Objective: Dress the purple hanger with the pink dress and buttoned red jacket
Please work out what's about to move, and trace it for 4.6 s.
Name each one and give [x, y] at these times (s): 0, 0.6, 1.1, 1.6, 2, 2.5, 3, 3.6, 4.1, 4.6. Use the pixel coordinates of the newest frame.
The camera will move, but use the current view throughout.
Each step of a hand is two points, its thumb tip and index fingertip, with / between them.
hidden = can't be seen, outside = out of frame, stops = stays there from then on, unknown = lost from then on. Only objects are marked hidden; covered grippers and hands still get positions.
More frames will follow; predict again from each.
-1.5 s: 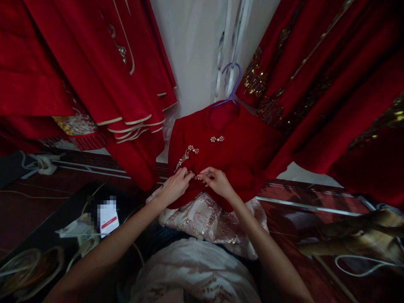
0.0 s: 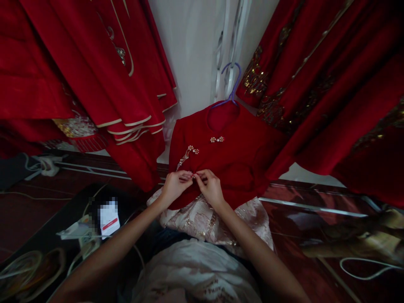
red jacket with flower buttons: [218, 157] [216, 156] [216, 157] [218, 156] [217, 157] [217, 159] [219, 159] [224, 159] [220, 164] [216, 166]
left hand: [191, 181]/[193, 177] [188, 175]/[189, 173] [194, 181]/[196, 178] [195, 182]/[198, 180] [194, 182]/[198, 181] [195, 155]/[196, 152] [199, 152]/[199, 154] [223, 141]/[221, 140] [218, 139]/[220, 143] [206, 131]/[204, 113]
right hand: [197, 176]/[196, 175] [220, 166]/[217, 165] [201, 180]/[199, 176] [200, 180]/[200, 177] [200, 181]/[200, 178] [204, 183]/[205, 181] [204, 182]/[204, 180] [223, 184]/[217, 177] [217, 132]/[222, 120] [213, 126]/[226, 118]

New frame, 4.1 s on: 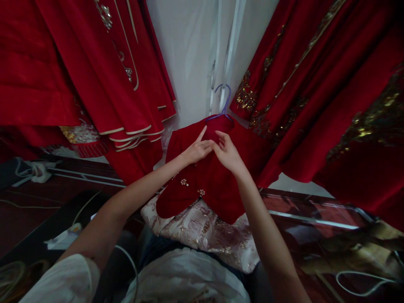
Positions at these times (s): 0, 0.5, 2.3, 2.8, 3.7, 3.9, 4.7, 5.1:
red jacket with flower buttons: [211, 170] [206, 172] [220, 149] [170, 175] stops
pink brocade dress: [202, 230] [202, 230] [202, 230] [210, 201] [213, 203] [214, 206] stops
left hand: [212, 148]/[214, 152] [201, 141]/[199, 124] [180, 138]/[182, 144] [185, 128]/[185, 128] [217, 164]/[216, 164] [218, 169]/[217, 169] [212, 168]/[212, 169] [218, 173]/[216, 173]
right hand: [210, 141]/[215, 131] [207, 136]/[219, 130] [271, 133]/[266, 148] [266, 141]/[267, 142] [251, 160]/[251, 159] [266, 159]/[266, 158] [302, 164]/[302, 162] [287, 150]/[288, 148]

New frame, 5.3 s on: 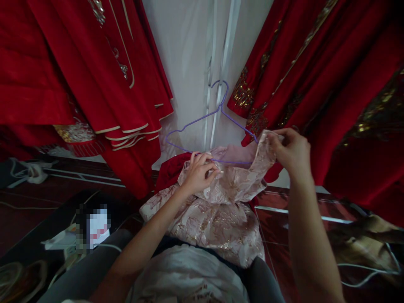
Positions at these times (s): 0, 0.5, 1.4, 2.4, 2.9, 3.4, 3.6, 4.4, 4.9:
red jacket with flower buttons: [169, 171] [169, 171] [169, 171] [169, 171] [162, 167] [157, 163] [154, 162] [182, 165] [178, 163]
left hand: [222, 172]/[219, 172] [211, 165]/[212, 167] [170, 123]/[172, 125] [180, 121]/[179, 122] unknown
right hand: [268, 136]/[269, 135] [252, 136]/[252, 137] [258, 134]/[258, 135] [258, 134]/[258, 136] [253, 134]/[255, 138] [254, 133]/[255, 138] [254, 131]/[257, 137] [245, 131]/[248, 139] [224, 111]/[215, 130]

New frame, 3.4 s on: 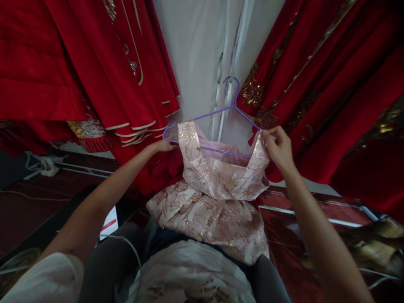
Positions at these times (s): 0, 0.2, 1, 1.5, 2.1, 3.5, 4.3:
red jacket with flower buttons: [167, 160] [165, 158] [192, 162] [188, 160] [192, 148] [209, 137] [224, 136]
pink brocade dress: [215, 198] [216, 199] [221, 201] [209, 215] stops
right hand: [264, 132]/[266, 137] [265, 130]/[267, 136] [256, 130]/[258, 138] [234, 109]/[223, 128] [227, 129]/[229, 122] [280, 134]/[274, 128] [267, 155]/[263, 149]

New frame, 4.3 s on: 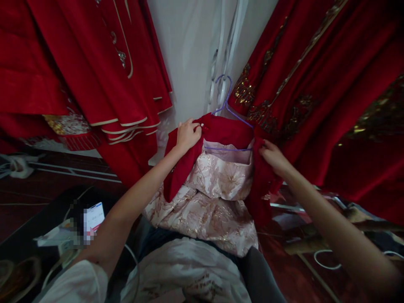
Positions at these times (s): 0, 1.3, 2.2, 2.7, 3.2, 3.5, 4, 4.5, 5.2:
red jacket with flower buttons: [218, 135] [211, 141] [214, 160] [215, 164] [216, 165] [217, 164] [214, 152] [209, 158] [212, 156]
left hand: [198, 128]/[200, 134] [206, 155]/[209, 156] [212, 153]/[213, 150] [215, 155]/[215, 153] [217, 155]/[216, 154] [218, 154]/[216, 154] [212, 162]/[216, 155] [198, 179]/[198, 174] [211, 172]/[214, 166]
right hand: [257, 153]/[254, 147] [221, 159]/[227, 148] [219, 153]/[219, 146] [221, 152]/[219, 145] [222, 152]/[220, 144] [221, 152]/[220, 145] [211, 166]/[223, 145] [212, 173]/[216, 152] [217, 172]/[216, 162]

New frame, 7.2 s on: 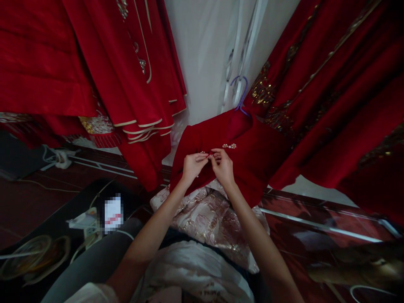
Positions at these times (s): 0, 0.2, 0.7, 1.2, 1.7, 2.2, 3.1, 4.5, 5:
red jacket with flower buttons: [231, 157] [231, 156] [225, 161] stops
left hand: [208, 159]/[208, 155] [208, 159]/[207, 156] [197, 188]/[196, 174] [193, 190]/[195, 190] [205, 216]/[213, 203] [198, 188]/[201, 184] [198, 178]/[200, 176] [201, 183]/[200, 180] [197, 182]/[197, 181]
right hand: [213, 156]/[212, 151] [213, 156]/[211, 152] [233, 178]/[232, 176] [223, 188]/[226, 180] [231, 188]/[232, 182] [209, 186]/[210, 181] [214, 186]/[215, 185] [204, 179]/[203, 180] [202, 180]/[200, 181]

